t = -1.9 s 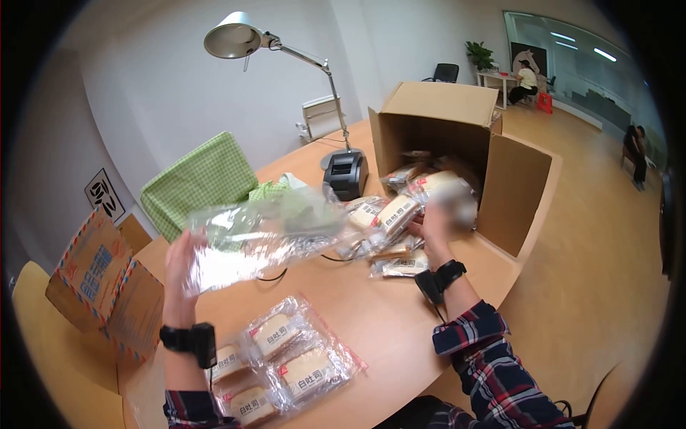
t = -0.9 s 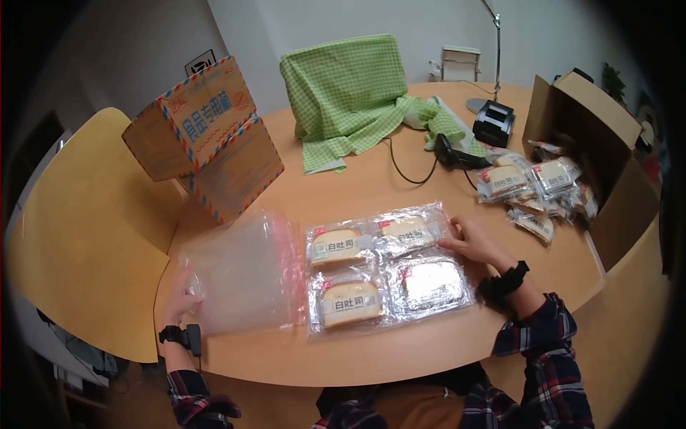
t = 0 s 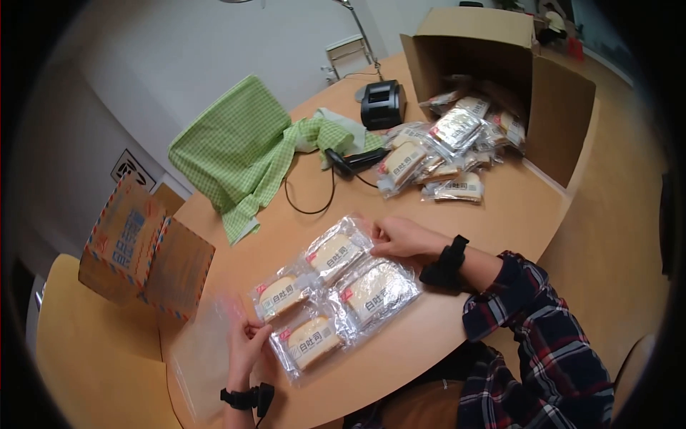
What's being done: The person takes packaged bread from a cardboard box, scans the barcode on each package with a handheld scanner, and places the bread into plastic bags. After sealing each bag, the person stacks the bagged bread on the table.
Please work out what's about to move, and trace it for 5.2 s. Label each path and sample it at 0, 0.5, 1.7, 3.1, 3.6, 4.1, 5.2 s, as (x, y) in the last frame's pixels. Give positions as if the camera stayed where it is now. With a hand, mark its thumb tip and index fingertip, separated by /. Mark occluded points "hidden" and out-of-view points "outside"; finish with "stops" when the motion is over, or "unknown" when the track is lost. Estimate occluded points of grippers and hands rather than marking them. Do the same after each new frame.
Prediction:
clear zip bag with red strip: (332, 295) (349, 281) (392, 103) (215, 357) (213, 351) hidden hidden
clear zip bag with red strip: hidden hidden (363, 279) (318, 310) (351, 284) (399, 135) (306, 90)
left hand: (268, 328)/(261, 324) (245, 299)/(248, 292) (324, 49)/(306, 43) (227, 346)/(226, 339) (288, 312)/(289, 317) (270, 138)/(271, 147) (217, 89)/(230, 87)
right hand: (373, 248)/(381, 241) (379, 216)/(388, 205) (467, 115)/(449, 115) (379, 236)/(384, 233) (377, 243)/(369, 227) (463, 109)/(423, 105) (498, 211)/(520, 174)

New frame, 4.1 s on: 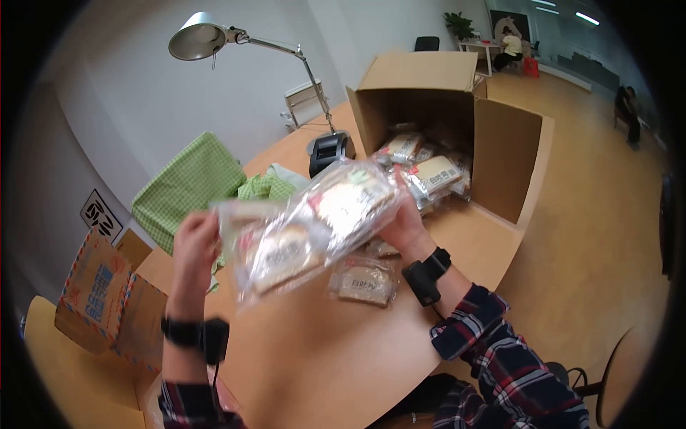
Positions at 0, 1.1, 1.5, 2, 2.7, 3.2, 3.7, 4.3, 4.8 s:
clear zip bag with red strip: (311, 225) (246, 161) (255, 241) (251, 379) (205, 393) (181, 409) (215, 362) (229, 340) (231, 343)
stack of clear zip bags: (189, 410) (189, 410) (189, 410) (189, 410) (189, 410) (183, 413) (217, 364) (231, 342) (231, 345)
left hand: (214, 214)/(215, 221) (169, 157)/(181, 154) (160, 254)/(170, 250) (176, 380)/(175, 367) (169, 418)/(156, 405) (167, 428)/(144, 410) (206, 395)/(186, 381) (252, 387)/(244, 372) (236, 390)/(219, 372)
right hand: (399, 167)/(359, 167) (443, 260)/(465, 219) (438, 272)/(443, 219) (397, 264)/(403, 241) (304, 367)/(299, 335) (209, 412)/(197, 389) (246, 370)/(249, 350) (224, 383)/(209, 378) (223, 365)/(208, 334)

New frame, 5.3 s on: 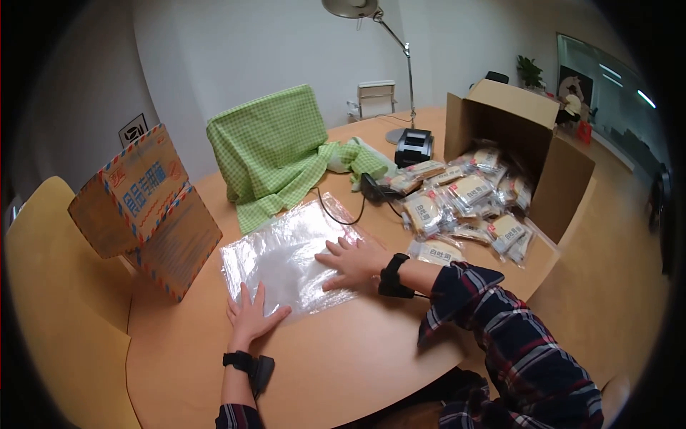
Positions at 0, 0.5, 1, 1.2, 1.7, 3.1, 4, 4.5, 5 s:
black handheld barcode scanner: (378, 190) (378, 190) (378, 190) (378, 190) (378, 190) (377, 190) (379, 180) (395, 121) (378, 202)
stack of clear zip bags: (292, 257) (308, 249) stops
packaged toast slice with green sticker: (505, 232) (505, 232) (506, 232) (506, 233) (519, 223) (395, 243) stops
left hand: (290, 312)/(259, 287) (287, 294)/(257, 272) (315, 311)/(295, 282) (312, 311)/(295, 277) (309, 307)/(302, 281) (318, 311)/(311, 288) (319, 310)/(305, 291) (307, 299)/(295, 285) (306, 293)/(298, 285)
right hand: (326, 290)/(320, 255) (383, 223)/(387, 217) (484, 222)/(495, 205) (496, 271)/(510, 235) (523, 235)/(520, 220) (387, 196)/(384, 184) (385, 194)/(382, 178) (389, 142)/(385, 122) (390, 203)/(367, 191)

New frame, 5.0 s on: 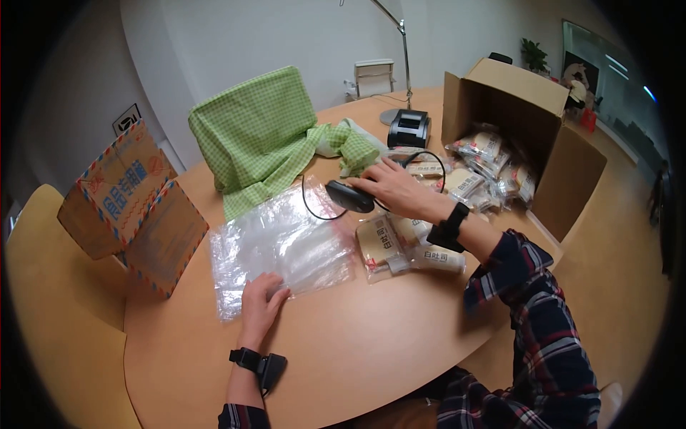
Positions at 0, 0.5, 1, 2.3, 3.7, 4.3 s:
black handheld barcode scanner: (360, 195) (372, 202) (374, 202) (374, 202) (368, 210) (389, 207)
clear zip bag with red strip: (281, 249) (283, 247) (269, 264) (300, 341) stops
packaged toast slice: (413, 227) (413, 227) (413, 227) (346, 249) (293, 233) (352, 296)
left hand: (286, 290)/(278, 281) (257, 279)/(255, 277) (243, 327)/(239, 319) (332, 268)/(336, 257) (286, 257)/(288, 244) (318, 310)/(325, 281)
right hand: (376, 194)/(349, 181) (382, 206)/(361, 189) (339, 299)/(326, 278) (366, 213)/(362, 206) (387, 224)/(373, 203) (364, 293)/(365, 286)

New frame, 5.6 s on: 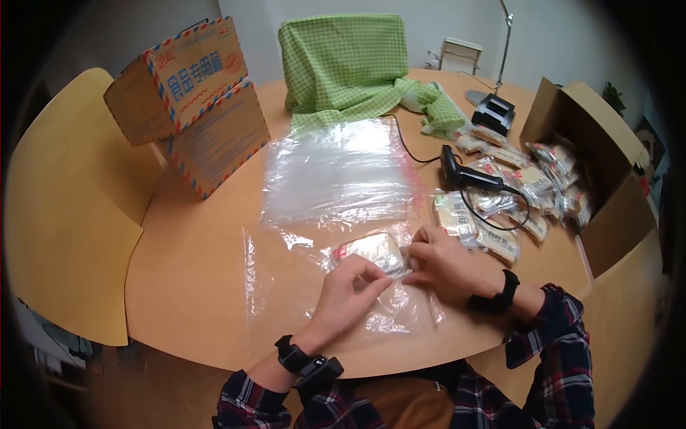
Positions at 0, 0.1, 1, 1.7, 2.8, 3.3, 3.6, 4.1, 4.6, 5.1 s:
black handheld barcode scanner: (469, 176) (469, 176) (469, 176) (469, 176) (457, 181) (430, 232) (456, 194) (472, 191) stops
clear zip bag with red strip: (341, 281) (333, 286) (324, 285) (342, 285) (392, 283) (392, 283) (392, 283) (392, 283) (353, 284) (328, 288)
packaged toast slice: (370, 255) (350, 269) (295, 281) (276, 252) (282, 254) stops
packaged toast slice with green sticker: (456, 218) (456, 218) (456, 218) (456, 218) (378, 182) (368, 175) (378, 173) (424, 265) (434, 258) (365, 305)
left hand: (385, 281)/(379, 279) (386, 283)/(379, 282) (377, 315)/(367, 277) (346, 388)/(347, 341) (390, 199)/(388, 189) (350, 182)/(367, 178) (355, 189)/(362, 170) (390, 291)/(393, 254) (356, 285)/(352, 285) (360, 286)/(356, 284)
right hand: (411, 282)/(408, 253) (404, 293)/(394, 269) (341, 293)/(320, 275) (330, 288)/(304, 268) (448, 192)/(454, 163) (448, 252)/(430, 218) (465, 209)/(459, 187) (444, 251)/(442, 243) (456, 281)/(444, 249) (399, 302)/(377, 276)

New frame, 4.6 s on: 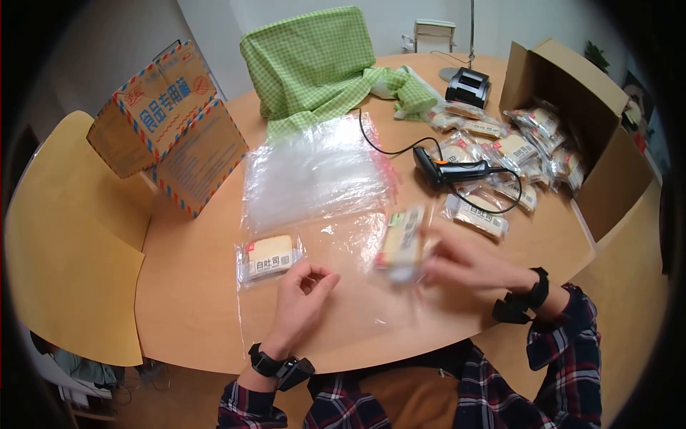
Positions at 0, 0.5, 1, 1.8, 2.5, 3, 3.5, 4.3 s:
black handheld barcode scanner: (448, 172) (448, 172) (448, 172) (448, 172) (426, 206) (462, 159) (456, 171) (456, 171)
clear zip bag with red strip: (327, 279) (303, 285) (318, 279) (338, 287) (338, 287) (338, 287) (336, 274) (336, 283)
packaged toast slice with green sticker: (404, 245) (341, 298) (263, 312) (279, 310) stops
packaged toast slice: hidden hidden hidden (404, 218) (346, 179) (379, 227) (442, 227) (347, 248)
left hand: (336, 279)/(333, 279) (337, 281)/(333, 279) (334, 287)/(328, 284) (403, 235)/(391, 197) (347, 191)/(342, 181) (380, 232)/(375, 228) (374, 276)/(364, 268) (377, 273)/(369, 269)
right hand: (432, 265)/(417, 234) (382, 291)/(356, 268) (328, 295)/(318, 281) (446, 205)/(439, 191) (444, 225)/(427, 197) (447, 173)/(448, 151) (451, 195)/(453, 204) (362, 224)/(372, 214)

